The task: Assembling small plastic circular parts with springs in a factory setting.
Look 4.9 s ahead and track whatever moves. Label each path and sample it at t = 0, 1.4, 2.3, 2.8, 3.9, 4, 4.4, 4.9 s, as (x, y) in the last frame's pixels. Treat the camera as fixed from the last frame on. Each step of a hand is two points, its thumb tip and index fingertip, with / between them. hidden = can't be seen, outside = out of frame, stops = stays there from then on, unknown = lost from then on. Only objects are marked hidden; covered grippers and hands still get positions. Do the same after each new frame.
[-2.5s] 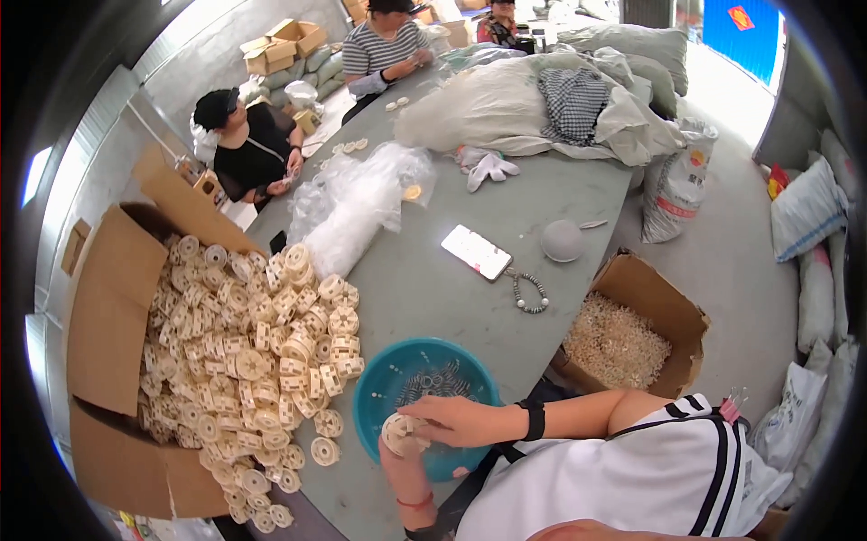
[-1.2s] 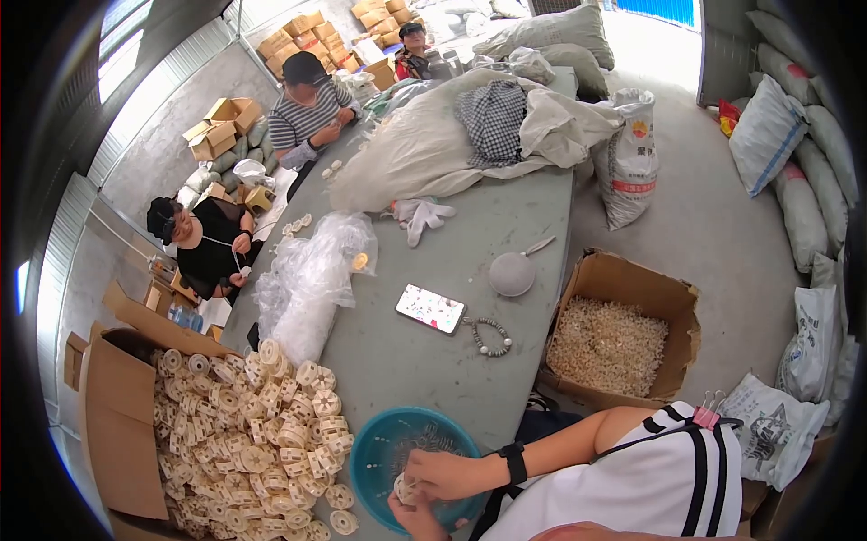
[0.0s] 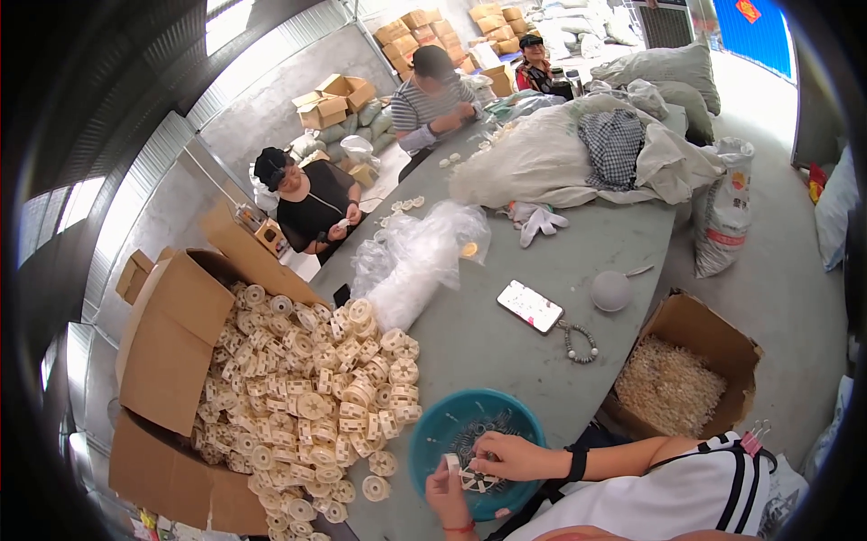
cream round plastic part: (375, 488) (402, 494) (445, 476) (446, 456) hidden hidden hidden hidden
cream round plastic part: (383, 464) (383, 464) (383, 464) (383, 464) (386, 460) (392, 470) (451, 482) (455, 475)
cream spoked plastic insert: hidden (408, 492) (448, 476) (473, 464) hidden hidden hidden hidden
left hand: (452, 473)/(450, 471) (392, 500)/(402, 484) (464, 475)/(446, 469) (450, 471)/(449, 465) (402, 460)/(373, 458) (408, 469)/(376, 470) (487, 484)/(431, 468) (479, 473)/(462, 467)
right hand: (473, 465)/(481, 458) (511, 451)/(499, 442) (474, 471)/(457, 460) (479, 453)/(480, 452) (525, 411)/(523, 399) (537, 411)/(533, 399) (479, 476)/(464, 457) (483, 471)/(462, 456)

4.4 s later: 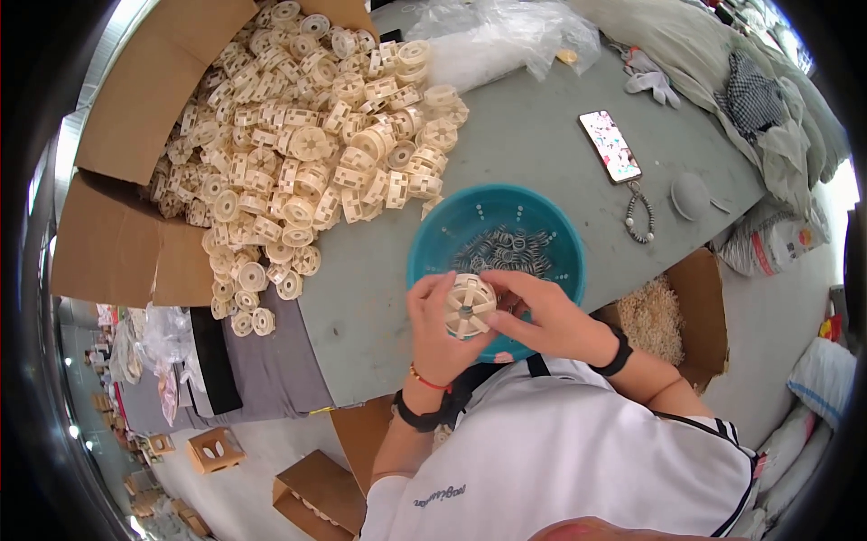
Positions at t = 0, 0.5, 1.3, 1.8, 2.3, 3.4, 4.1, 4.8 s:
cream round plastic part: (467, 306) (482, 299) (465, 269) hidden hidden hidden hidden hidden
cream round plastic part: (263, 321) (263, 321) (263, 321) (263, 321) (263, 323) (487, 299) (483, 277) (487, 288)
cream spoked plastic insert: (467, 310) (481, 303) (502, 292) hidden hidden hidden hidden hidden
left hand: (491, 320)/(442, 273) (493, 303)/(473, 286) (468, 291)/(460, 288) (396, 424)/(394, 421) (283, 329)/(266, 329) (500, 304)/(479, 284) (467, 296)/(468, 296) (488, 291)/(477, 281)
right hand: (498, 311)/(490, 276) (507, 306)/(497, 277) (521, 283)/(520, 275) (689, 280)/(694, 271) (624, 250)/(626, 236) (513, 308)/(503, 285) (512, 285)/(509, 277) (506, 292)/(507, 283)

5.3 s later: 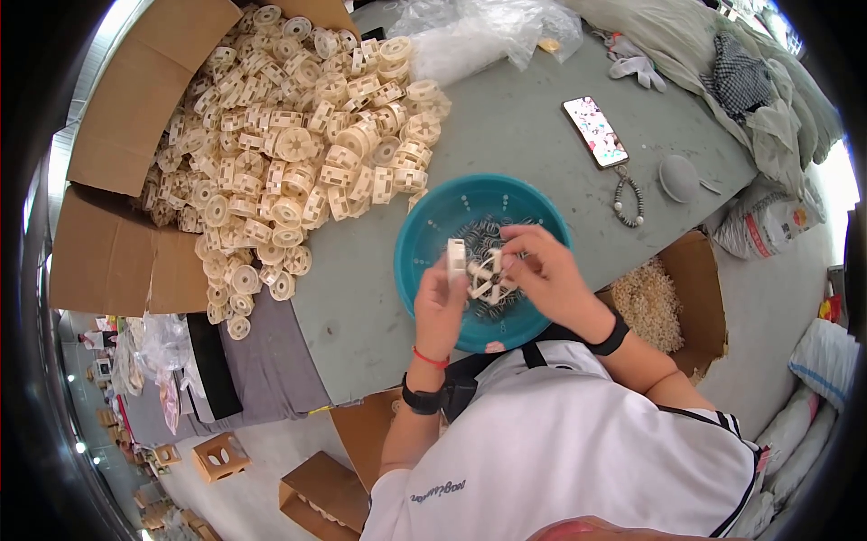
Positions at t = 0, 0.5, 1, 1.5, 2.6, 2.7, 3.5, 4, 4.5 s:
cream round plastic part: (457, 260) (375, 404) hidden hidden hidden hidden hidden hidden hidden
cream round plastic part: hidden hidden (339, 205) (378, 254) (465, 269) (464, 268) (385, 413) (408, 350) (408, 350)
cream round plastic part: hidden hidden hidden hidden (370, 256) (370, 256) (370, 256) (375, 260) (425, 283)
cream spoked plastic insert: (490, 276) (668, 258) hidden hidden hidden hidden hidden hidden hidden
cream spoked plastic insert: hidden hidden hidden hidden (471, 271) (470, 270) (677, 259) hidden hidden
left hand: (451, 276)/(454, 270) (372, 411)/(376, 405) (370, 235)/(355, 220) (383, 269)/(366, 255) (435, 277)/(444, 243) (438, 273)/(442, 240) (374, 409)/(376, 401) (388, 258)/(365, 236) (394, 271)/(432, 246)
right hand: (510, 261)/(506, 257) (678, 256)/(680, 251) (605, 212)/(606, 195) (569, 251)/(563, 235) (490, 258)/(486, 250) (488, 259)/(484, 257) (682, 261)/(681, 259) (646, 222)/(659, 205) (535, 274)/(526, 246)

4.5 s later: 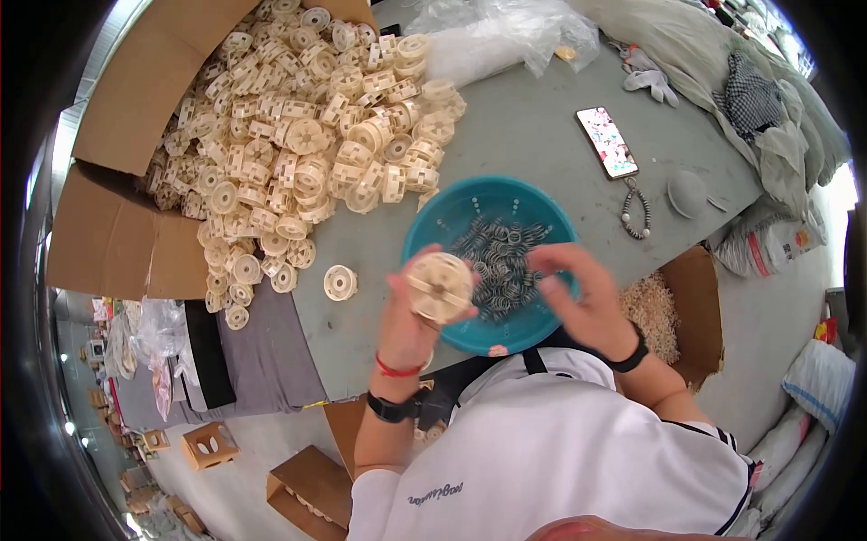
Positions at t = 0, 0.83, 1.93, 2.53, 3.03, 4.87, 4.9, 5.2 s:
cream round plastic part: (439, 287) (482, 296) (474, 262) (467, 264) (365, 343) hidden hidden hidden
cream round plastic part: (340, 283) (340, 283) (340, 283) (340, 283) (340, 283) (312, 355) stops
cream spoked plastic insert: hidden hidden hidden (500, 269) (672, 256) hidden hidden hidden
left hand: (404, 272)/(443, 249) (481, 301)/(467, 290) (470, 278)/(460, 262) (452, 281)/(459, 275) (380, 341)/(372, 344) (331, 346)/(295, 347) stops
right hand: (545, 283)/(539, 254) (486, 307)/(483, 292) (494, 271)/(499, 263) (510, 255)/(507, 254) (684, 253)/(684, 250) (457, 304)/(446, 264) (441, 308)/(432, 266) (409, 339)/(390, 305)

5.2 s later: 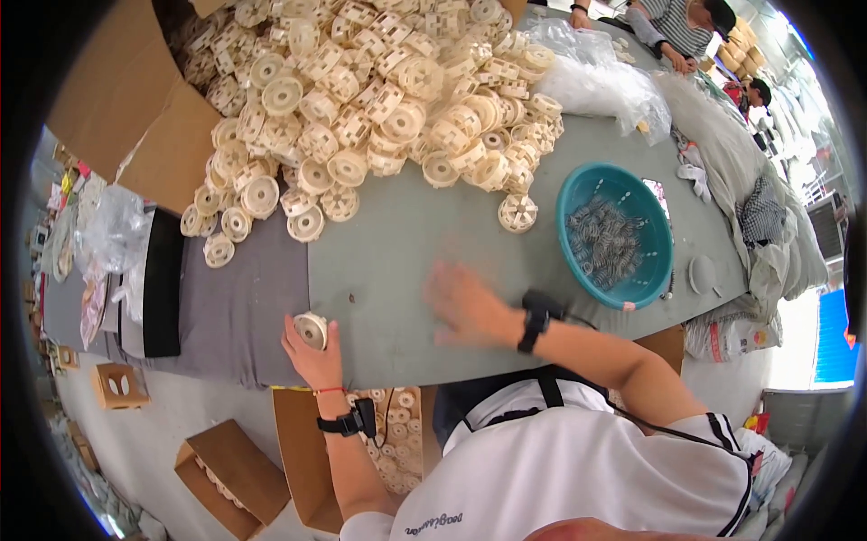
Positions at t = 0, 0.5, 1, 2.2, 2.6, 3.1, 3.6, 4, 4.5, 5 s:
cream round plastic part: (310, 331) (308, 332) (302, 328) (509, 328) (653, 332) (663, 345) (595, 363) (576, 378) (553, 337) (537, 317)
left hand: (333, 323)/(286, 314) (321, 327)/(284, 319) (320, 320)/(281, 314) (431, 314)/(415, 295) (412, 283)/(381, 268) (587, 389)/(589, 368) (584, 367)/(570, 336) (564, 383)/(559, 358) (546, 339)/(535, 309) (527, 322)/(510, 291)
right hand: (440, 336)/(429, 293) (411, 326)/(393, 277) (381, 351)/(356, 311) (566, 342)/(542, 313) (630, 351)/(610, 316) (644, 361)/(639, 313) (589, 375)/(589, 336) (579, 381)/(570, 350) (610, 345)/(623, 323) (559, 331)/(559, 311)

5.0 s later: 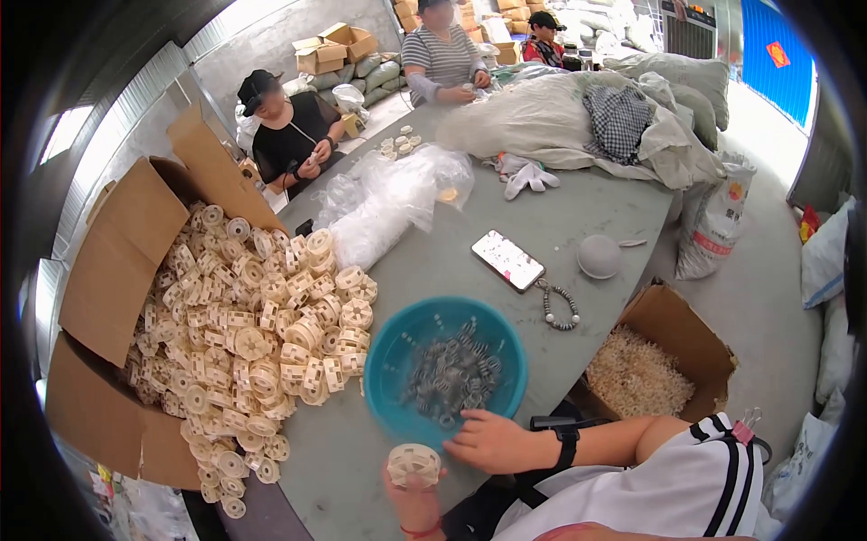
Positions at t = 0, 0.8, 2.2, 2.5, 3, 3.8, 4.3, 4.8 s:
cream round plastic part: (413, 467) (427, 434) (419, 422) (418, 420) (400, 422) hidden hidden hidden
cream round plastic part: (377, 385) (377, 385) (377, 385) (377, 385) (377, 385) (377, 385) (336, 408) (420, 445)
cream spoked plastic insert: hidden hidden hidden (440, 435) (470, 389) hidden hidden hidden
left hand: (411, 473)/(399, 452) (444, 433)/(422, 422) (432, 430)/(409, 419) (413, 437)/(412, 429) (391, 431)/(397, 427) outside (351, 415)/(324, 397) (431, 465)/(388, 434)
right hand: (468, 453)/(450, 441) (448, 431)/(429, 412) (438, 425)/(433, 417) (444, 420)/(439, 416) (478, 369)/(471, 366) (662, 319)/(661, 305) (519, 408)/(515, 385) (455, 440)/(438, 412)

